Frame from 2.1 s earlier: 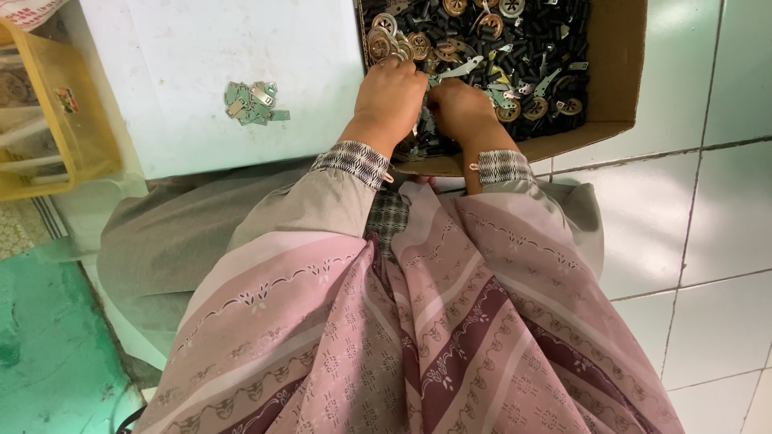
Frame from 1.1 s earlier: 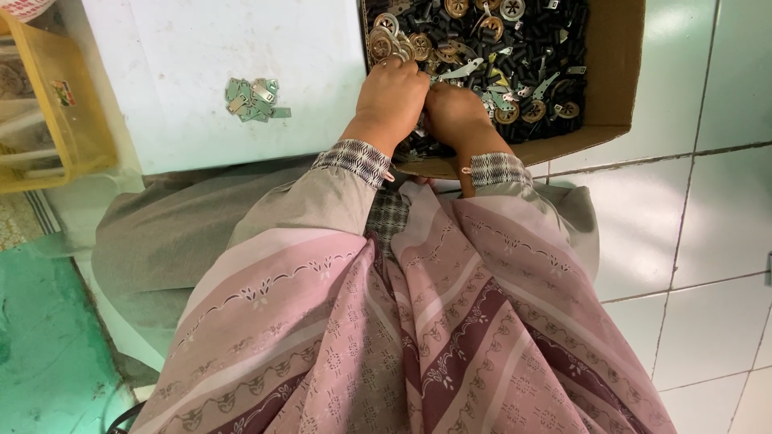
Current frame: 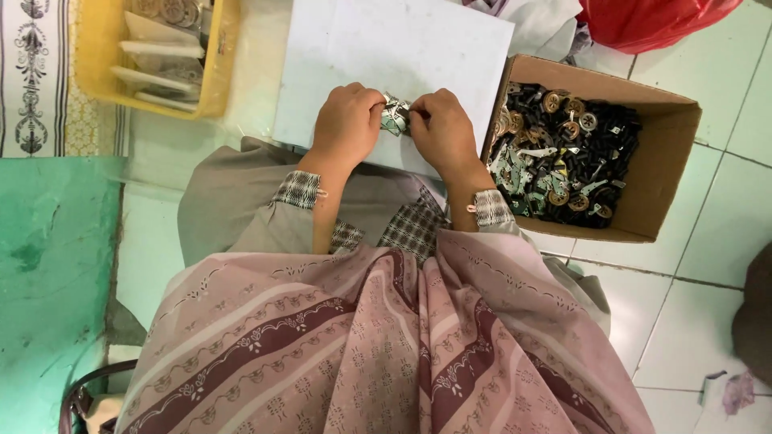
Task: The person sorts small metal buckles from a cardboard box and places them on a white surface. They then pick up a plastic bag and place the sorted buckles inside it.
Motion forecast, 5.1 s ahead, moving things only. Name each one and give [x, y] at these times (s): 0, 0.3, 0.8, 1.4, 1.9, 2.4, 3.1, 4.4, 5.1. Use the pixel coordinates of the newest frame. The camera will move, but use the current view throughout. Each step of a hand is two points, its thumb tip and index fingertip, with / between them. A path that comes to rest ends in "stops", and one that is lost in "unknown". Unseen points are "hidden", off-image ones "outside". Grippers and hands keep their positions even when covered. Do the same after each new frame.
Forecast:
left hand: [376, 104]/[378, 106] [380, 105]/[382, 99] [520, 158]/[515, 169] [496, 150]/[502, 158] [501, 149]/[507, 155] [498, 147]/[512, 151] [505, 143]/[515, 151] [508, 150]/[514, 156] [405, 139]/[410, 133]
right hand: [418, 113]/[415, 110] [430, 117]/[429, 114] [511, 161]/[515, 162] [511, 167]/[510, 163] [518, 161]/[518, 158] [508, 176]/[504, 168] [520, 167]/[512, 165] [517, 166]/[513, 163] [446, 134]/[441, 125]

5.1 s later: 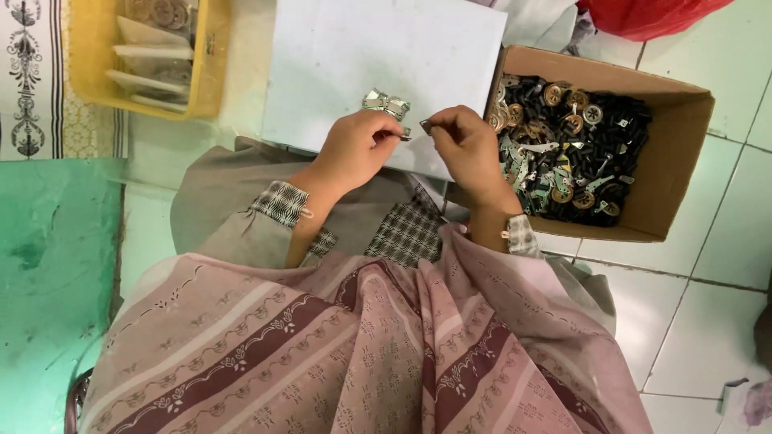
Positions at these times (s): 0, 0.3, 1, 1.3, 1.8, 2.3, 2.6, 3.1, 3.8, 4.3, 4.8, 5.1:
clear plastic bag: hidden hidden hidden hidden hidden hidden hidden hidden [272, 181] [312, 230] [315, 259] [320, 265]
small metal buckle: [405, 136] [380, 103] [374, 93] hidden hidden hidden hidden hidden hidden hidden hidden hidden
small metal buckle: [426, 125] [390, 102] [387, 107] hidden hidden hidden hidden hidden hidden hidden hidden hidden
left hand: [394, 134]/[398, 129] [370, 105]/[375, 103] [380, 114]/[371, 123] [357, 108]/[357, 112] [244, 179]/[238, 169] [179, 137]/[184, 125] [191, 132]/[199, 125] [225, 131]/[230, 127] [255, 173]/[249, 172] [294, 232]/[297, 242] [367, 312]/[342, 274] [335, 299]/[337, 303]
right hand: [436, 129]/[431, 120] [404, 101]/[395, 97] [401, 100]/[383, 99] [421, 112]/[403, 106] [287, 158]/[278, 156] [273, 108]/[279, 101] [270, 116]/[276, 115] [250, 79]/[246, 80] [307, 170]/[294, 158] [354, 235]/[357, 239] [362, 289]/[375, 290] [350, 336]/[361, 303]

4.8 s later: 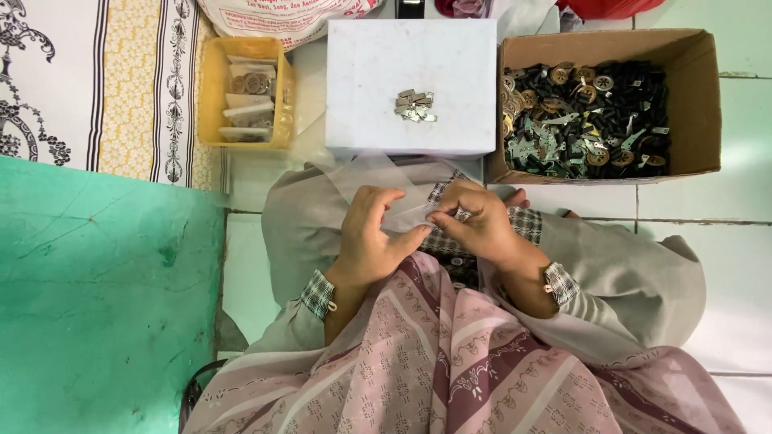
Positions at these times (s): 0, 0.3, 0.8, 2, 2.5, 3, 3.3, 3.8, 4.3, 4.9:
clear plastic bag: [380, 189] [384, 193] [391, 196] [416, 221] [425, 216] [424, 203] [424, 227] [432, 184] [424, 168] [409, 135]
left hand: [428, 224]/[402, 191] [401, 227]/[403, 228] [409, 236]/[408, 235] [404, 229]/[400, 224] [416, 235]/[419, 223] [420, 228]/[425, 230] [431, 250]/[420, 210] [399, 188]/[404, 169] [419, 184]/[414, 169] [390, 132]/[398, 136]
right hand: [422, 218]/[433, 217] [417, 250]/[422, 220] [432, 236]/[431, 228] [429, 240]/[428, 215] [442, 225]/[445, 216] [439, 247]/[432, 242] [435, 244]/[440, 236] [448, 203]/[462, 182] [428, 186]/[425, 182] [437, 101]/[433, 95]

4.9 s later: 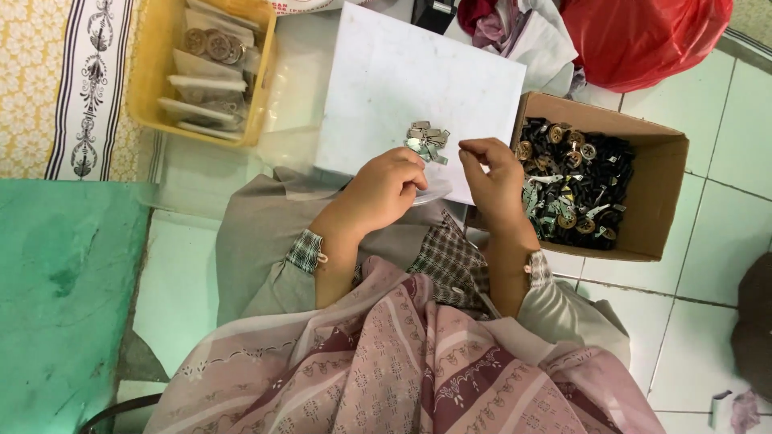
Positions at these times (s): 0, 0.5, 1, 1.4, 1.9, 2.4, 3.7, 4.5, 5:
clear plastic bag: [432, 190] [426, 183] [421, 191] [421, 191] [421, 185] [449, 208] [460, 245] [437, 218] [442, 193]
small metal buckle: hidden [431, 135] [440, 123] [449, 128] [445, 157] hidden hidden hidden hidden
left hand: [410, 180]/[419, 188] [404, 178]/[421, 182] [403, 185]/[421, 183] [402, 187]/[418, 183] [399, 182]/[412, 174] [419, 202]/[443, 185] [427, 248]/[457, 224] [424, 204]/[446, 190] [407, 183]/[443, 164]
right hand: [463, 152]/[461, 145] [440, 141]/[439, 129] [450, 131]/[448, 124] [454, 138]/[457, 126] [451, 159]/[453, 150] [490, 205]/[481, 202] [438, 125]/[439, 137] [459, 215]/[452, 211] [472, 149]/[470, 142]

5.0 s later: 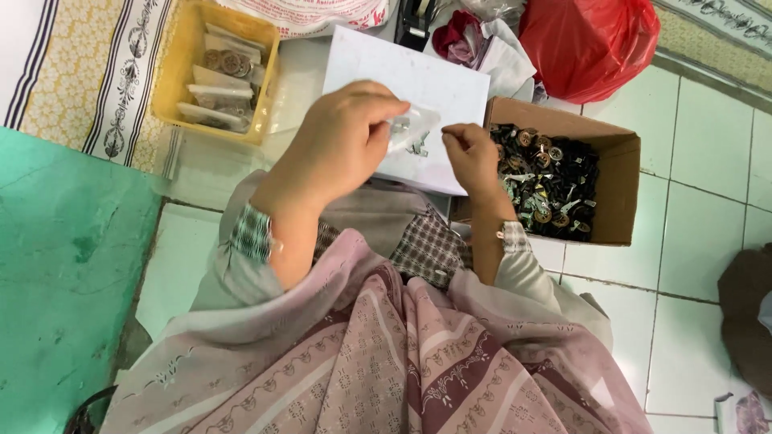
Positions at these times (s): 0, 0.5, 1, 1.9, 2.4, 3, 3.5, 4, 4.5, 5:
clear plastic bag: [410, 130] [417, 157] [389, 146] [382, 158] [394, 173] [432, 166] [414, 151] [404, 162] [406, 167] [425, 117]
small metal buckle: hidden hidden hidden [424, 137] [404, 161] hidden hidden hidden hidden hidden
left hand: [381, 121]/[409, 107] [383, 149]/[411, 143] [360, 142]/[384, 129] [354, 154]/[371, 137] [385, 157]/[399, 141] [397, 161]/[423, 147] [378, 147]/[408, 128] [369, 162]/[398, 143] [390, 157]/[407, 143] [393, 106]/[420, 88]
right hand: [447, 136]/[445, 131] [424, 151]/[418, 137] [420, 145]/[426, 143] [426, 147]/[425, 139] [410, 155]/[406, 152] [486, 137]/[485, 128] [431, 143]/[435, 127] [422, 142]/[423, 139] [424, 151]/[423, 144] [464, 121]/[462, 112]

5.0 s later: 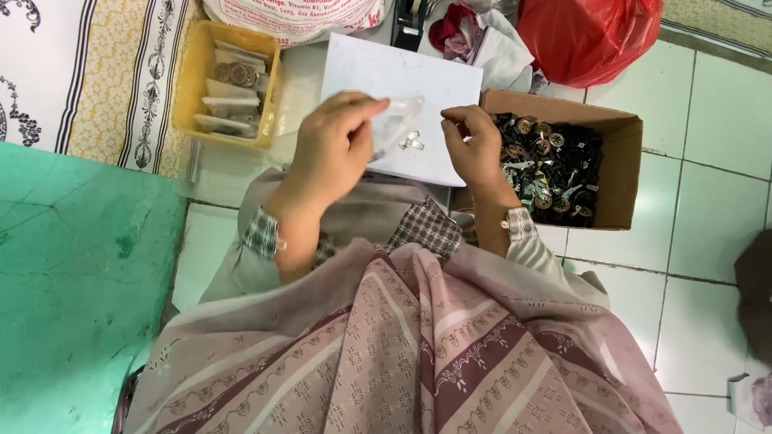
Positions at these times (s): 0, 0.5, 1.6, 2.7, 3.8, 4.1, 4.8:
clear plastic bag: [396, 127] [398, 96] [399, 139] [366, 106] [412, 171] [414, 177] [405, 169]
small metal buckle: hidden hidden hidden [403, 143] [424, 152] hidden hidden
left hand: [368, 118]/[389, 101] [366, 83]/[390, 63] [387, 121]/[401, 108] [333, 107]/[355, 83] [397, 150]/[417, 139] [401, 158]/[419, 147] [385, 157]/[404, 144]
right hand: [448, 120]/[445, 112] [416, 153]/[411, 133] [410, 112]/[405, 119] [406, 149]/[407, 147] [440, 146]/[440, 150] [443, 155]/[433, 162] [427, 179]/[426, 176]

